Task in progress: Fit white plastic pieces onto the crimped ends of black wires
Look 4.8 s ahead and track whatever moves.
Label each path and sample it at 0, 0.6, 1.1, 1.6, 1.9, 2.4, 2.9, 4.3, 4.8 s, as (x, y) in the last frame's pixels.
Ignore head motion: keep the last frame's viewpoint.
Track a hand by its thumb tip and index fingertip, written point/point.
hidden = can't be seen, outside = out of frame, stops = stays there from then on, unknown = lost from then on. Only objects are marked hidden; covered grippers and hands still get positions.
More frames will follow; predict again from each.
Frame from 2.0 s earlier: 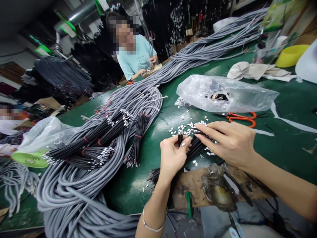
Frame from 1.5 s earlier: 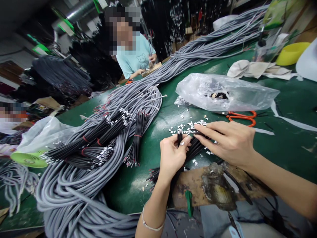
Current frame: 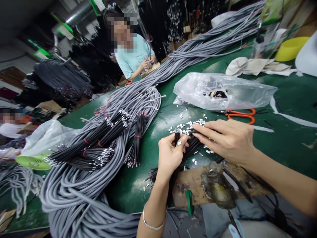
left hand: (188, 135)/(190, 140) (188, 135)/(190, 143) (188, 136)/(190, 141) (188, 136)/(189, 141) (186, 137)/(186, 138) (190, 141)/(193, 142) (194, 146)/(192, 143) unknown
right hand: (198, 133)/(195, 126) (197, 134)/(194, 128) (198, 134)/(195, 127) (197, 136)/(193, 130) (197, 130)/(191, 130) (201, 139)/(195, 138) (201, 132)/(194, 134) unknown

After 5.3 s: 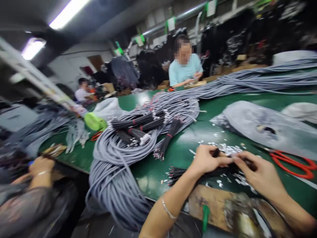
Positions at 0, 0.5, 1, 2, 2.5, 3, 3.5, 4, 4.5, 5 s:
bundle of black wires: (203, 172) (205, 168) (209, 169) (211, 171) (210, 171) (211, 171) (210, 170) (211, 170) (212, 170) (208, 167)
slim black hand tool: (247, 163) (232, 163) (252, 163) (248, 159) (247, 159) (245, 160) (253, 163) (247, 163) (251, 161) (254, 161)
left hand: (237, 163)/(230, 161) (218, 152)/(221, 153) (226, 157)/(221, 160) (228, 155)/(224, 164) (228, 154)/(223, 164) (228, 156)/(223, 166) (234, 155)/(229, 165) (240, 159)/(233, 167) (235, 160)/(233, 161) (224, 152)/(222, 153)
right hand: (236, 162)/(232, 159) (235, 165)/(223, 153) (238, 157)/(230, 152) (240, 157)/(238, 147) (240, 159)/(235, 149) (238, 161)/(235, 151) (238, 158)/(233, 149) (240, 160)/(234, 159) (240, 157)/(234, 153) (242, 157)/(241, 160)

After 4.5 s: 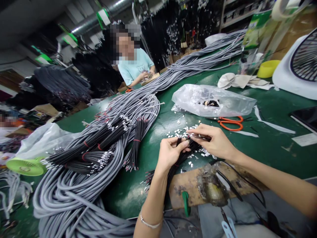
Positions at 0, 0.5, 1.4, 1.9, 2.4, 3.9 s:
left hand: (190, 142)/(189, 142) (182, 137)/(183, 139) (183, 138)/(184, 145) (183, 139)/(181, 140) (185, 139)/(181, 143) (192, 144)/(190, 145)
right hand: (193, 136)/(188, 135) (195, 136)/(196, 139) (192, 141)/(185, 135) (192, 143)/(184, 135) (194, 138)/(190, 128) (193, 140)/(190, 141)

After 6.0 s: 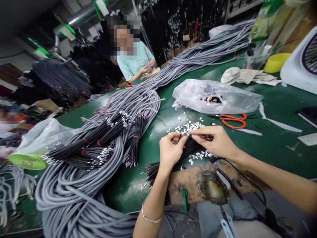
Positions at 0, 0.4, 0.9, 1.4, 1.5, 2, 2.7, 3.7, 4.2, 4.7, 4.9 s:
slim black hand tool: (203, 137) (199, 133) (198, 134) (196, 135) (196, 135) (196, 134) (196, 135) (203, 139) (199, 137) (203, 134) (200, 137)
right hand: (194, 136)/(188, 135) (192, 134)/(190, 124) (193, 136)/(190, 126) (195, 136)/(191, 129) (195, 136)/(191, 129) (195, 136)/(192, 129) (195, 136)/(192, 129) (198, 136)/(191, 135) (195, 137)/(194, 139) (194, 134)/(192, 132) (192, 135)/(194, 141)

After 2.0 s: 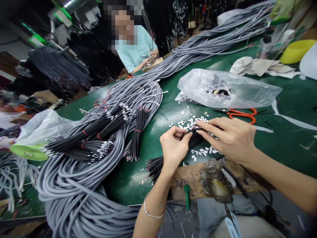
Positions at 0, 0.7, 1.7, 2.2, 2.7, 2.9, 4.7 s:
slim black hand tool: (202, 130) (202, 130) (209, 135) (205, 133) (209, 129) (207, 133) hidden
left hand: (191, 132)/(188, 134) (191, 132)/(188, 134) (195, 136)/(195, 137) (198, 135)/(196, 135) (194, 130)/(191, 130) (194, 134)/(193, 134) unknown
right hand: (201, 132)/(198, 123) (200, 132)/(198, 124) (204, 131)/(196, 131) (201, 133)/(200, 135) (200, 129)/(197, 128) (198, 130)/(199, 137) unknown

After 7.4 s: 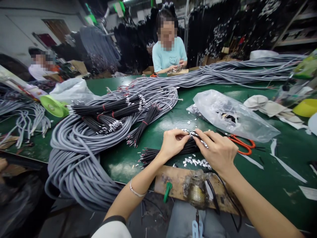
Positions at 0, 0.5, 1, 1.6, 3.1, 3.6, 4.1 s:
bundle of black wires: (173, 150) (174, 150) (173, 151) (173, 150) hidden hidden (216, 45)
slim black hand tool: (200, 139) (202, 140) (201, 140) (204, 138) hidden hidden (224, 46)
left hand: (189, 136)/(191, 136) (188, 136)/(190, 137) (191, 138)/(190, 145) (193, 138)/(191, 142) unknown
right hand: (197, 137)/(197, 129) (196, 136)/(194, 133) (202, 141)/(193, 136) (196, 136)/(193, 134) unknown

